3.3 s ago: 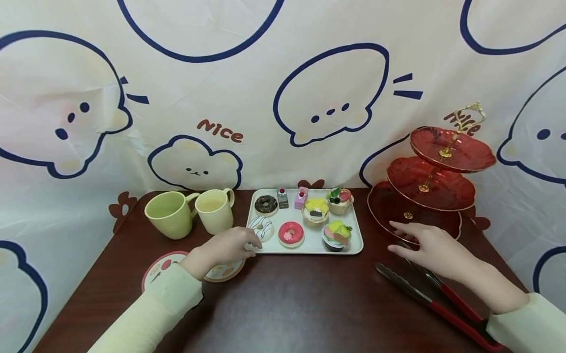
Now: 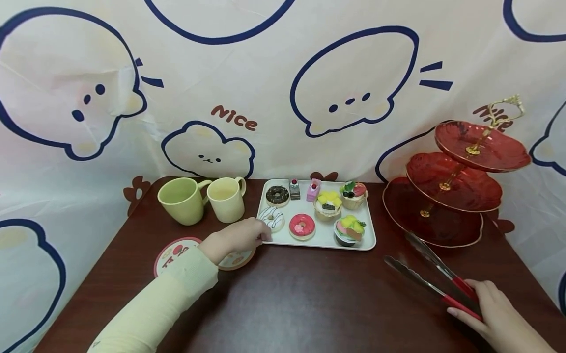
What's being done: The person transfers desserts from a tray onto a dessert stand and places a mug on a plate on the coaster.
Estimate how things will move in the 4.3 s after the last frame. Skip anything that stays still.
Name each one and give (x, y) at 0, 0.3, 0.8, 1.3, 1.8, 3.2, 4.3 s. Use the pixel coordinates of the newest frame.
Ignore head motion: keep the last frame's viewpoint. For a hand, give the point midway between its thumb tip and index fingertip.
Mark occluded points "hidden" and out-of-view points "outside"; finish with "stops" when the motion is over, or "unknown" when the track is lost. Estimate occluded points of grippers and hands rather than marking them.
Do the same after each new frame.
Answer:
metal tongs with red handles: (444, 284) (433, 272) (414, 261) (402, 259) (395, 252) (389, 248) (417, 237)
dark-based cupcake with pink and yellow fruit: (349, 230) (349, 230) (349, 230) (349, 230) (349, 230) (351, 227) (378, 208)
right hand: (449, 296) (438, 283) (419, 271) (407, 269) (400, 264) (393, 257) (421, 248)

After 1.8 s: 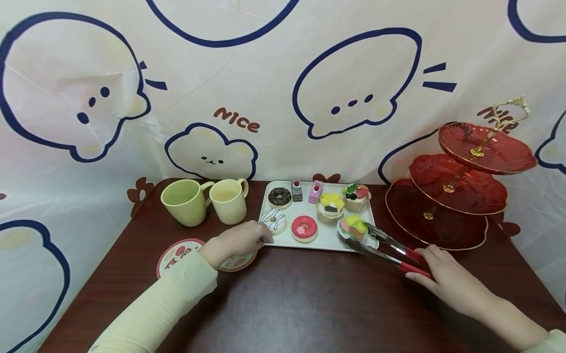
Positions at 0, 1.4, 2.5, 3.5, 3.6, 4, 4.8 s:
metal tongs with red handles: (398, 255) (391, 251) (419, 239) (443, 232) (444, 232) (443, 230) (440, 228)
dark-based cupcake with pink and yellow fruit: (352, 230) (353, 229) (381, 210) (410, 203) stops
right hand: (403, 267) (396, 260) (424, 251) (451, 243) (452, 242) (450, 239) (445, 238)

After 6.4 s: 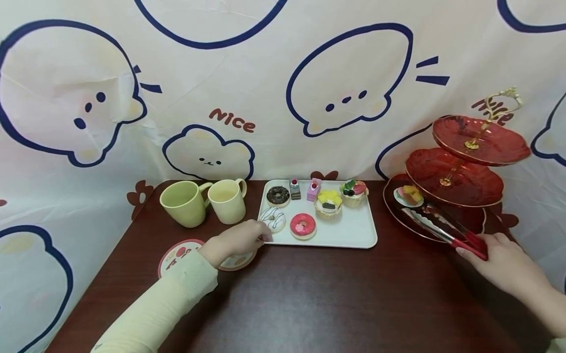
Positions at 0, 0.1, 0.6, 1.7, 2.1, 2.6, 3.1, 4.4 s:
metal tongs with red handles: (452, 232) (455, 233) (462, 238) (406, 236) (390, 238) (378, 235) (368, 232) (363, 230)
right hand: (465, 245) (468, 245) (474, 251) (412, 245) (393, 244) (380, 241) (370, 237) (367, 236)

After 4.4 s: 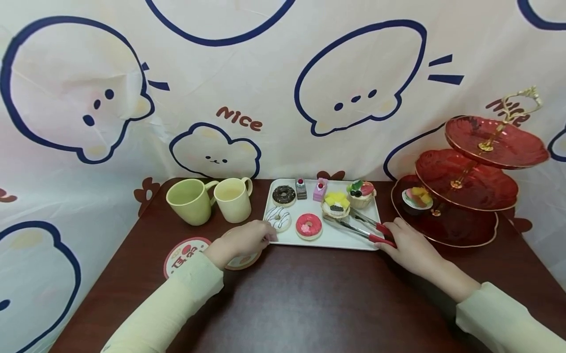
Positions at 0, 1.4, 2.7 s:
metal tongs with red handles: (371, 231) (431, 238) (482, 256)
cream cupcake with yellow fruit and chocolate tag: (336, 206) (394, 204) (443, 216)
right hand: (375, 237) (438, 248) (489, 267)

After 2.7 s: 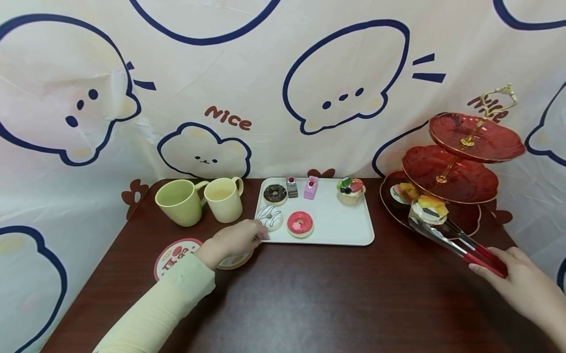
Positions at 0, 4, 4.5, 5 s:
metal tongs with red handles: (466, 248) hidden (503, 248) (487, 261)
cream cupcake with yellow fruit and chocolate tag: (429, 211) (448, 208) stops

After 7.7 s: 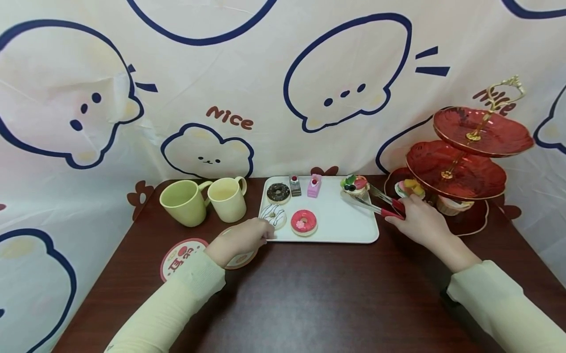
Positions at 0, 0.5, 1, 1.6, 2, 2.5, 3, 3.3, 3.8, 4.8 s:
metal tongs with red handles: (382, 206) (382, 205) (390, 208) (409, 217) (427, 224) (448, 232) (469, 235) (471, 235) (469, 235) (475, 236)
cupcake with berries and green leaf: (355, 187) (355, 186) (359, 186) (373, 193) (389, 196) (410, 197) (433, 203) (437, 205) stops
right hand: (388, 211) (388, 210) (394, 212) (414, 223) (432, 232) (453, 240) (477, 245) (482, 245) (483, 244) (488, 245)

